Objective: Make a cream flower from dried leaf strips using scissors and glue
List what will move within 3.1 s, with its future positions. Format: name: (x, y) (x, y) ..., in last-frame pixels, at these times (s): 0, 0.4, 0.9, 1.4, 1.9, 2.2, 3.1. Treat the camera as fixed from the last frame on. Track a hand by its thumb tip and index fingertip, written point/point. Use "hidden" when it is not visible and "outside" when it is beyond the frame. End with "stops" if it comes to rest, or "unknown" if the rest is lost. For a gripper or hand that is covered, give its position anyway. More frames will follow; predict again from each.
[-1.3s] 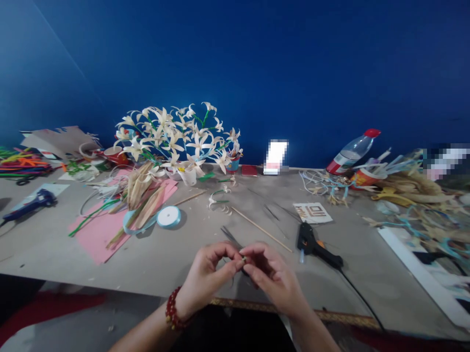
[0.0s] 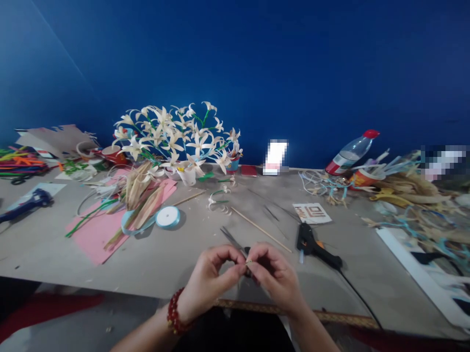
thin dried leaf strip: (246, 264) (247, 262) (246, 256) (245, 253) (244, 253) (244, 255) (241, 281)
left hand: (248, 266)/(244, 271) (246, 263)/(242, 271) (240, 261)/(244, 267) (242, 258)/(241, 268) (239, 256)/(241, 263) (242, 258)/(241, 261) (243, 266)/(242, 270)

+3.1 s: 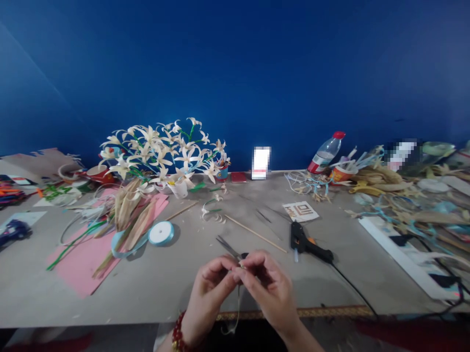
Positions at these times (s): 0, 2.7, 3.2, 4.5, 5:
thin dried leaf strip: (239, 288) (239, 276) (237, 280) (237, 280) (232, 284)
black hot glue gun: (305, 244) (277, 282) (272, 280) (272, 281) (280, 274)
left hand: (239, 273)/(239, 277) (240, 252)/(237, 260) (239, 255)/(234, 264) (238, 253)/(235, 263) (231, 255)/(229, 266)
right hand: (240, 268)/(240, 271) (268, 289)/(266, 287) (267, 284)/(263, 284) (267, 285)/(263, 285) (282, 283)/(277, 271)

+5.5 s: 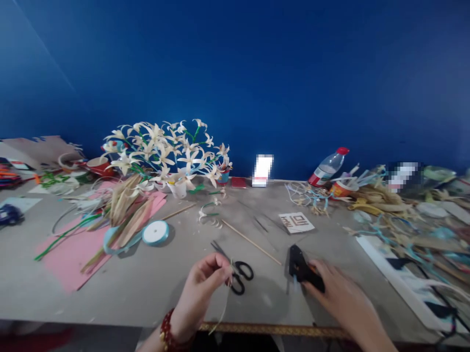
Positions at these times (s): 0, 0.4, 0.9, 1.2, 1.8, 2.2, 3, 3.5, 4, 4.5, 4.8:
thin dried leaf strip: (227, 293) (232, 310) (230, 314) (234, 299) (239, 281) (231, 259) (228, 241) stops
left hand: (231, 266)/(227, 274) (244, 288)/(238, 292) (244, 293)/(237, 297) (238, 287)/(233, 295) (232, 283)/(232, 294) (223, 261)/(223, 270) (222, 244)/(224, 249) stops
right hand: (309, 279)/(308, 267) (268, 277)/(263, 279) (248, 283)/(245, 286) (246, 281)/(245, 284) (244, 275)/(245, 279) (236, 255)/(237, 259) (234, 239)/(233, 242) stops

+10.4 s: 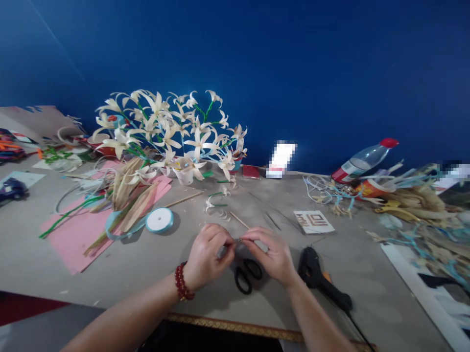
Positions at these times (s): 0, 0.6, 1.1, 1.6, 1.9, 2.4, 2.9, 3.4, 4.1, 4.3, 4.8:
thin dried leaf strip: (237, 240) (237, 240) (237, 240) (237, 241) (237, 240) (237, 240) (237, 240) (240, 246) stops
left hand: (231, 244)/(233, 249) (231, 243)/(233, 250) (230, 243)/(233, 250) (230, 243)/(233, 249) (231, 244)/(233, 249) (231, 244)/(233, 250) (231, 244)/(234, 250) (232, 248)/(236, 254) (232, 250)/(238, 253) (232, 250)/(238, 252) (232, 250)/(242, 249)
right hand: (245, 241)/(241, 242) (246, 241)/(241, 243) (245, 240)/(240, 243) (245, 241)/(240, 242) (245, 241)/(240, 241) (245, 241)/(240, 242) (246, 241)/(241, 242) (248, 246)/(244, 248) stops

